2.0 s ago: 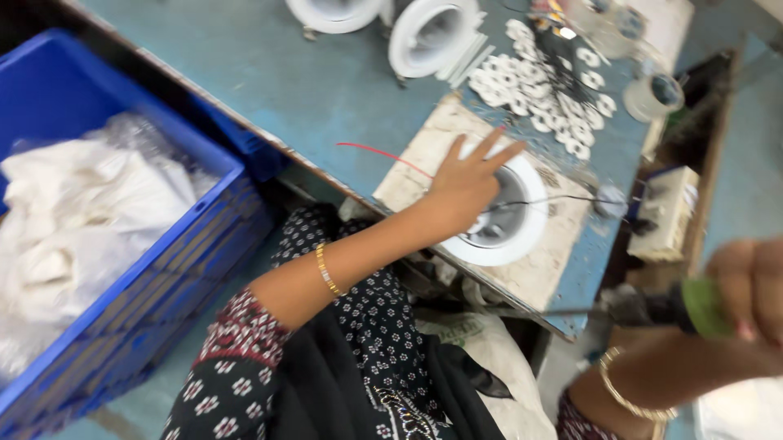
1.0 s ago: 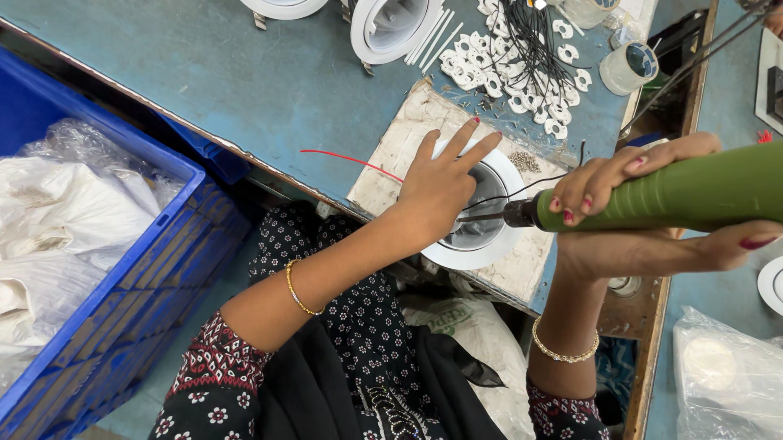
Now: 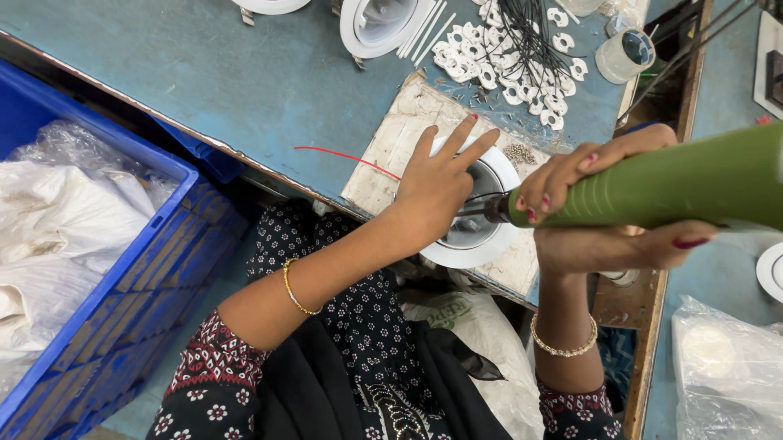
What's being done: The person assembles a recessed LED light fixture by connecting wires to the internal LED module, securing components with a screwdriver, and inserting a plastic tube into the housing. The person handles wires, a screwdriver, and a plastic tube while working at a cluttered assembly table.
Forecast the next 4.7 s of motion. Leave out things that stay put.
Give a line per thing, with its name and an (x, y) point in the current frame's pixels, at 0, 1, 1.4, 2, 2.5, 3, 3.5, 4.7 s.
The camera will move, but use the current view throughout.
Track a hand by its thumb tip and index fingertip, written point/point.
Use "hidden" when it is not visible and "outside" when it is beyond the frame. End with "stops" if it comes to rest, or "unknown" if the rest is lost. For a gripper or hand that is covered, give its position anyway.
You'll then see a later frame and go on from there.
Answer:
green electric screwdriver: (648, 186) outside outside outside stops
round white LED light housing: (465, 205) (426, 194) (421, 193) (415, 195) (407, 199) (416, 209) (427, 201) (446, 193)
left hand: (450, 203)/(451, 198) (414, 217)/(421, 196) (412, 218)/(419, 192) (407, 221)/(421, 190) (403, 227)/(416, 194) (414, 231)/(431, 195) (416, 219)/(428, 197) (425, 205)/(433, 185)
right hand: (717, 239)/(607, 168) outside/(717, 206) outside/(708, 141) (677, 156)/(682, 150) (601, 177)/(628, 161) (595, 170)/(616, 156) (544, 195)/(551, 182) (515, 165)/(520, 160)

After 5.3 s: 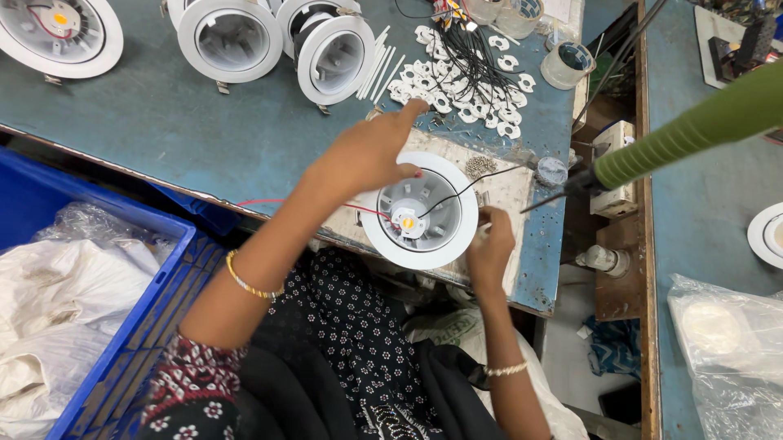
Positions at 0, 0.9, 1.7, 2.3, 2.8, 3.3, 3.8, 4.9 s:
round white LED light housing: (420, 210) (432, 208) (425, 209) (431, 215) (436, 215) (438, 214) (437, 212) (443, 217)
left hand: (417, 179)/(421, 115) (418, 181)/(428, 128) (402, 200)/(390, 177) (408, 217)/(411, 205) (417, 200)/(422, 205) (414, 213)/(423, 207) (422, 204)/(425, 207) (436, 211)/(431, 206)
right hand: (473, 218)/(481, 211) (469, 244)/(477, 241) (472, 245)/(474, 239) (459, 251)/(470, 241) (465, 249)/(475, 241) (468, 250)/(476, 241) (527, 224)/(532, 215) (435, 231)/(439, 232)

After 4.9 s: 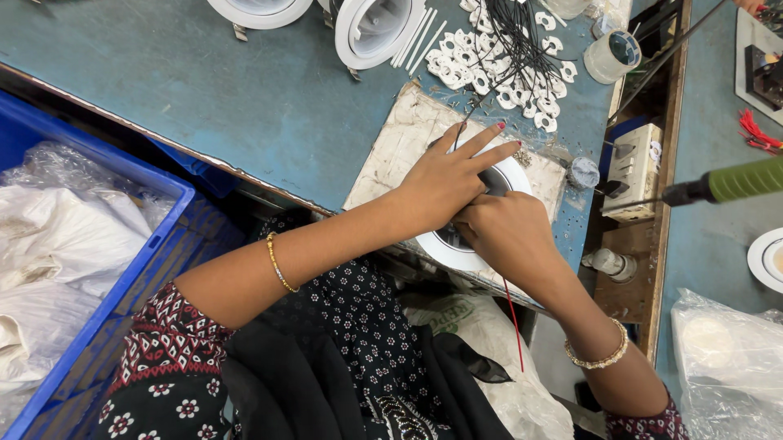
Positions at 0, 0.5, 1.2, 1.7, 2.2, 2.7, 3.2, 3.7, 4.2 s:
green electric screwdriver: (744, 181) (744, 181) (765, 143) (718, 301) (658, 213) (639, 200) (619, 218) (619, 212) (646, 231)
right hand: (464, 226)/(468, 227) (462, 223)/(455, 223) outside outside outside/(701, 156) (769, 264)/(666, 157) (721, 307)/(647, 169) (691, 284)/(628, 173) (690, 268)/(624, 172)

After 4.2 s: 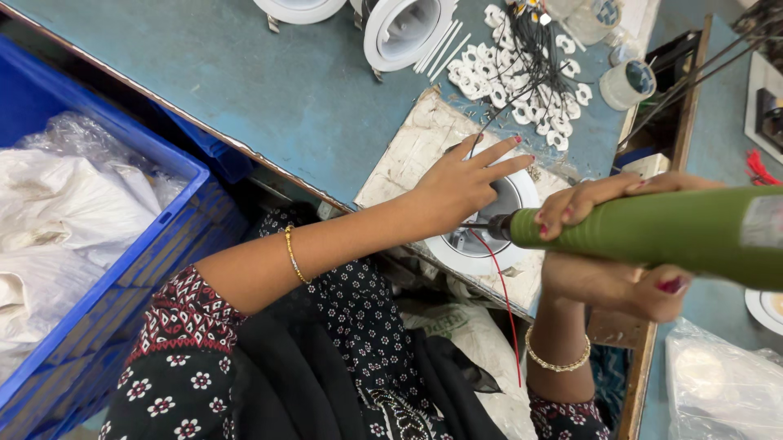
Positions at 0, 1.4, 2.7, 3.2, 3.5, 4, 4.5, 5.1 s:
green electric screwdriver: (655, 230) (642, 156) outside outside stops
round white LED light housing: (482, 214) (482, 216) (471, 203) (453, 249) (479, 232) (488, 227) (491, 240) (489, 227)
black wire: (488, 123) (488, 123) (488, 123) (488, 123) (488, 123) (488, 123) (488, 123) (560, 193)
left hand: (476, 205)/(472, 202) (457, 208)/(495, 191) (440, 221)/(428, 175) (448, 195)/(465, 193) (450, 232)/(457, 202) (452, 229)/(453, 206) (451, 271)/(471, 214) (459, 259)/(457, 195)
right hand: (689, 287)/(632, 191) (624, 166)/(679, 141) (770, 284)/(780, 279) (497, 226)/(502, 240) (537, 227)/(523, 237) (549, 232)/(530, 239) (548, 236)/(525, 239) (587, 201)/(592, 177)

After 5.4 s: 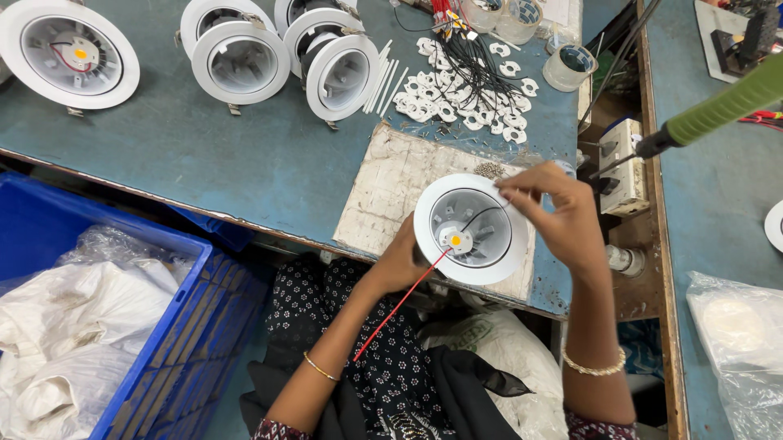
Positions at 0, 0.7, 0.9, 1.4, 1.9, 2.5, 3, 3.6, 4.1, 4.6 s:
red wire: (399, 304) (399, 304) (399, 304) (399, 304) (399, 304) (399, 304) (399, 304) (469, 312) (494, 254) (467, 236)
black wire: (492, 208) (481, 213) (479, 211) (461, 225) (453, 217) (403, 163) hidden hidden hidden hidden
left hand: (439, 266)/(432, 209) (405, 258)/(432, 213) (405, 257)/(432, 212) (410, 213)/(432, 207) (427, 187)/(431, 184) (374, 130)/(370, 141) (381, 147)/(370, 143) (422, 197)/(437, 200) stops
right hand: (504, 197)/(500, 186) (497, 242)/(500, 235) (495, 240)/(497, 236) (475, 234)/(477, 232) (462, 210)/(460, 204) (482, 214)/(475, 190) (457, 264)/(446, 234) (460, 290)/(452, 277) (488, 218)/(484, 228) (464, 222)/(478, 229)

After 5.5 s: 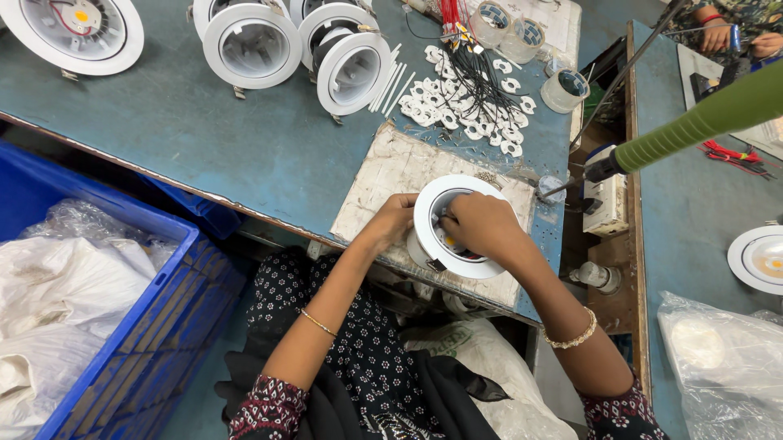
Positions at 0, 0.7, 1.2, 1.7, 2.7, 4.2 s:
round white LED light housing: (466, 226) (463, 226) (462, 226) (469, 227) (450, 255) (464, 242)
red wire: (458, 248) (460, 235) (454, 243) (409, 165) (390, 179) (390, 179)
left hand: (428, 211)/(436, 204) (427, 200)/(435, 194) (421, 196)/(424, 185) (388, 141)/(375, 134) (423, 243)/(427, 232) (431, 242)/(435, 221)
right hand: (445, 223)/(456, 228) (459, 206)/(462, 205) (447, 225)/(445, 216) (461, 206)/(464, 175) (455, 225)/(456, 190) (464, 227)/(459, 222)

